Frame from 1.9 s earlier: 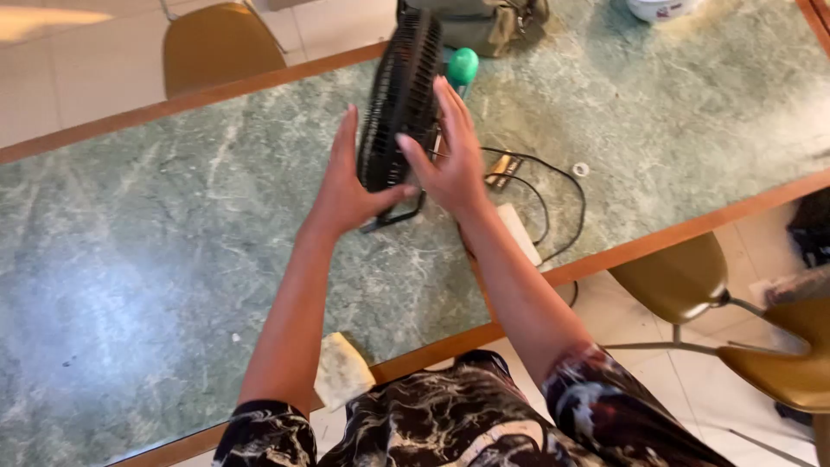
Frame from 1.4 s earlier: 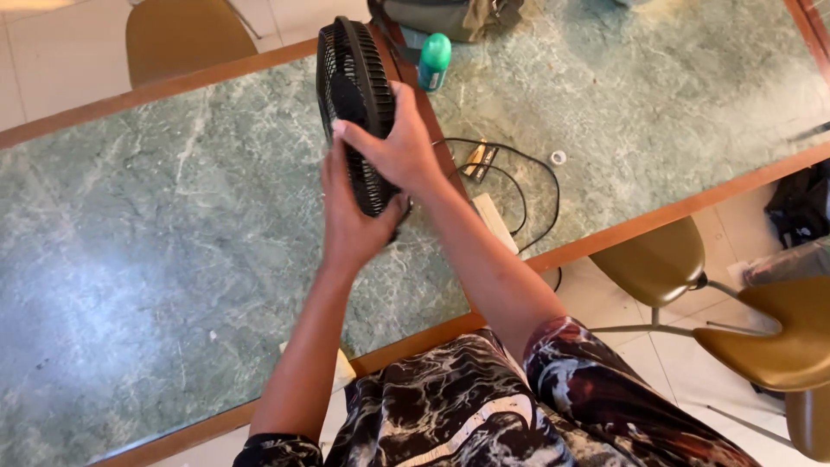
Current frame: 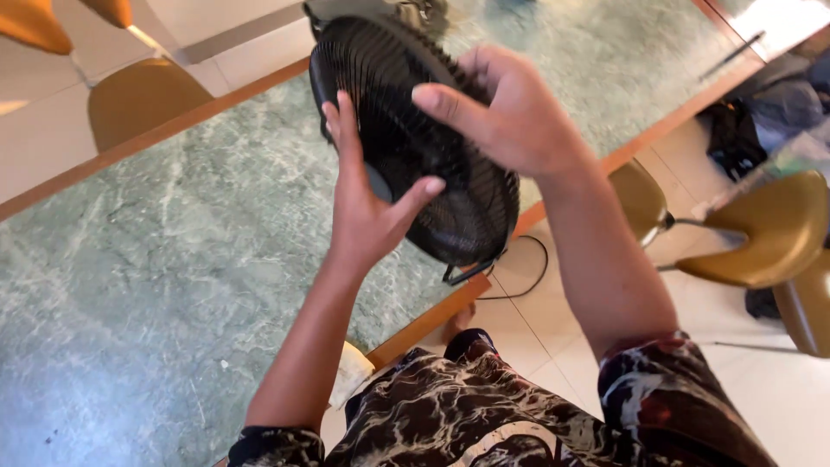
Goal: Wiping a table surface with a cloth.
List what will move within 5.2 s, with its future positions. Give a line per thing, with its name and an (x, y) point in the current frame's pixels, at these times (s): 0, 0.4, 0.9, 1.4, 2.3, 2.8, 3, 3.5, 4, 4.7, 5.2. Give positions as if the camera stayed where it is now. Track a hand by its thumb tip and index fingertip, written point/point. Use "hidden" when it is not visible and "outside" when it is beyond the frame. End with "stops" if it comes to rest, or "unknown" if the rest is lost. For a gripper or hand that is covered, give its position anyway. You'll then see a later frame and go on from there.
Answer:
black desk fan: (415, 140) (526, 89) (625, 33) (641, 46) (646, 69) stops
white power strip with black cord: (470, 195) (470, 195) (470, 195) (470, 195) (470, 195) (470, 195) (470, 195) (463, 204) (544, 137) (565, 120) (568, 125)
left hand: (443, 183)/(334, 93) (552, 112)/(468, 11) (666, 44)/outside (685, 42)/outside (636, 47)/outside (454, 161)/(425, 143) (427, 210)/(405, 203) (431, 223)/(422, 222) (510, 155)/(508, 147) (541, 160)/(531, 150) (525, 167)/(510, 163)
right hand: (427, 97)/(448, 95) (566, 20)/(568, 24) outside outside outside (507, 114)/(507, 92) (468, 190)/(466, 171) (463, 208)/(461, 182) (544, 150)/(546, 124) (575, 126)/(576, 101) (573, 130)/(574, 106)

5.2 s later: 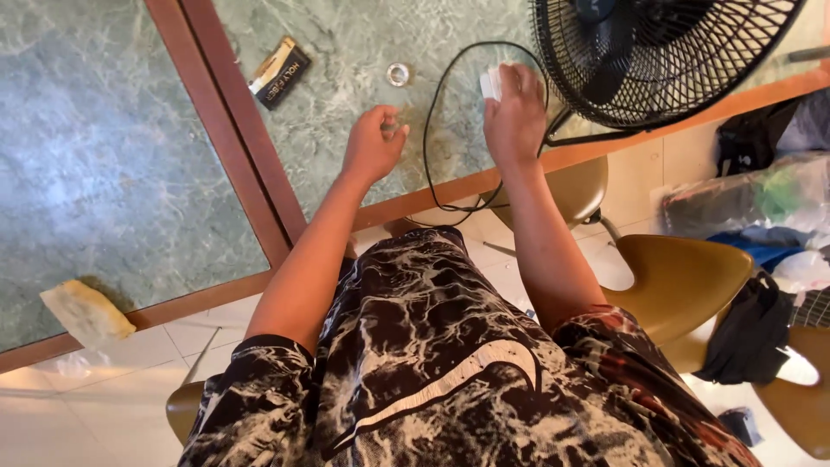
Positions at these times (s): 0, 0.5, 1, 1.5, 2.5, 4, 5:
white power strip with black cord: (494, 88) (502, 109) (500, 118) stops
small roll of clear tape: (398, 74) (398, 74) (391, 74) (273, 112) hidden (598, 421) (790, 386)
black and gold packet: (279, 73) (279, 73) (279, 73) (279, 73) (279, 120) (614, 444) (808, 410)
left hand: (407, 131)/(394, 113) (399, 136)/(391, 123) (316, 107)/(304, 91) (265, 105)/(273, 101) (260, 117)/(276, 116) (601, 434)/(603, 426) (803, 394)/(794, 390)
right hand: (490, 104)/(503, 67) (501, 137)/(519, 111) (387, 85)/(386, 54) (281, 116)/(275, 78) (282, 135)/(280, 127) (612, 453)/(604, 435) (808, 417)/(801, 406)

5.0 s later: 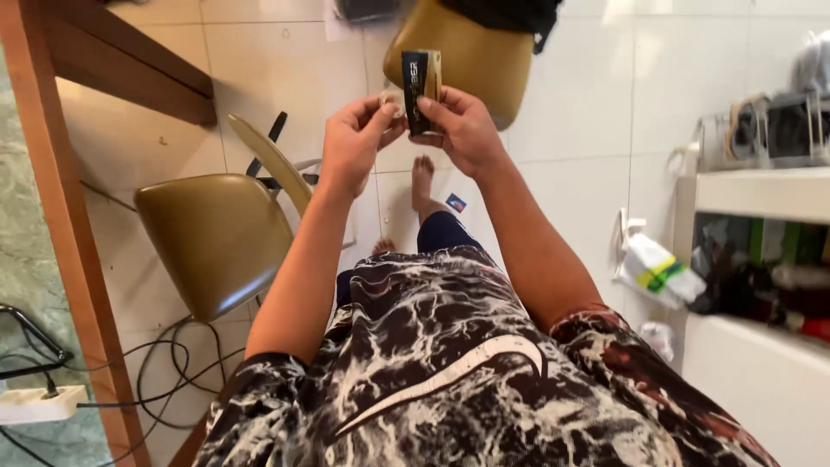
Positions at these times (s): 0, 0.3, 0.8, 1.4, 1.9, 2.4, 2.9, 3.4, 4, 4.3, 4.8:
small roll of clear tape: (392, 104) outside outside outside outside outside outside outside hidden hidden hidden
black and gold packet: (421, 91) outside outside outside outside outside outside outside outside outside hidden
left hand: (387, 105)/(395, 101) outside outside outside outside outside outside outside outside outside outside
right hand: (427, 99)/(417, 97) outside outside outside outside outside outside outside outside outside outside

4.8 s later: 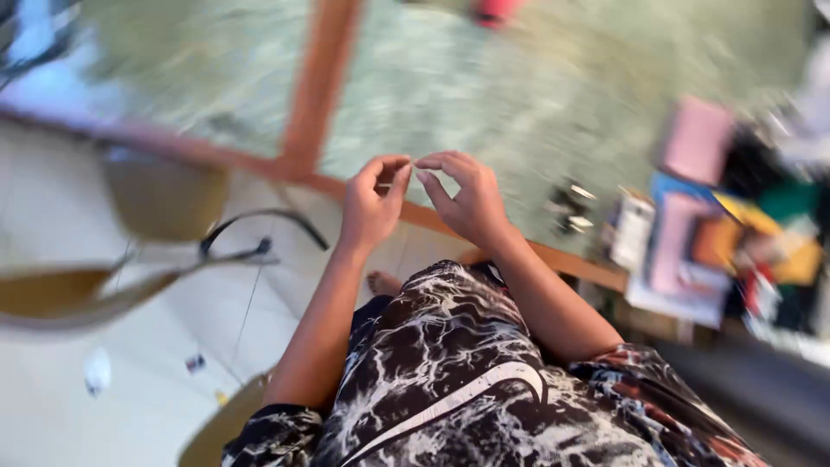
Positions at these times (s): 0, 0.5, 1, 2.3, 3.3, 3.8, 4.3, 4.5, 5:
left hand: (407, 168)/(408, 162) (121, 284)/(124, 274) outside outside outside outside outside outside outside
right hand: (422, 176)/(419, 165) (102, 300)/(86, 285) outside outside outside outside outside outside outside

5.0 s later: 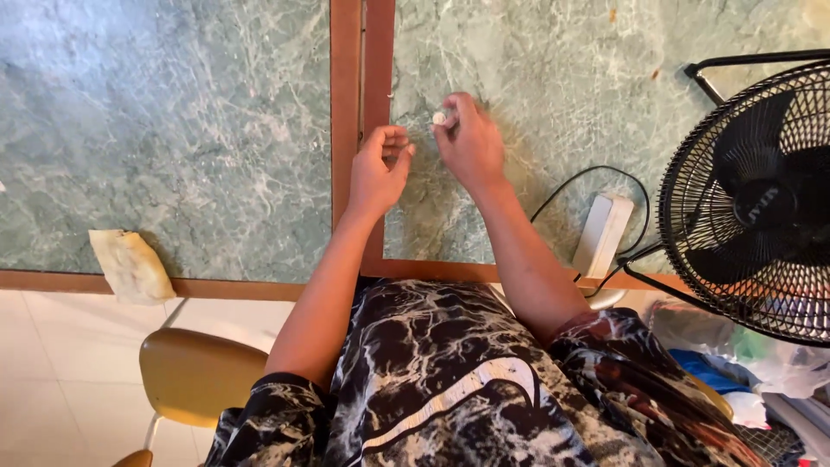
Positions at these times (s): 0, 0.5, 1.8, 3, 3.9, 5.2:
green bottle with round cap: hidden hidden (411, 91) (497, 446) outside outside
small white scrap: (438, 118) (419, 128) (360, 148) (489, 431) outside outside
left hand: (412, 148)/(402, 132) (419, 133)/(408, 113) (350, 147)/(354, 147) (485, 424)/(485, 420) outside outside
right hand: (435, 128)/(448, 108) (428, 126)/(433, 119) (392, 129)/(425, 72) (466, 463)/(511, 459) outside outside

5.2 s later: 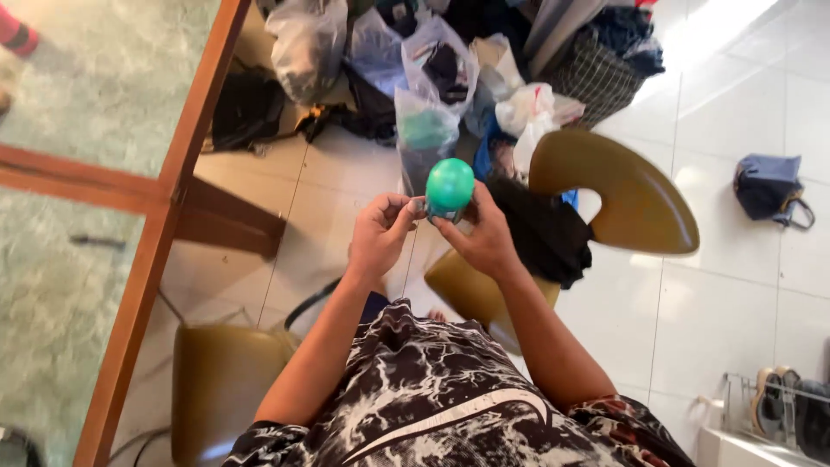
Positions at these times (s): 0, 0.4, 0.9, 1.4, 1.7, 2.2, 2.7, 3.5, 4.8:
green bottle with round cap: (449, 188) (340, 21) outside outside outside outside outside outside outside
small white scrap: (418, 205) (316, 51) outside outside hidden hidden hidden outside hidden
left hand: (412, 205)/(414, 208) (312, 48)/(316, 55) outside outside outside outside outside outside outside
right hand: (437, 221)/(453, 180) (319, 51)/(338, 9) outside outside outside outside outside outside outside

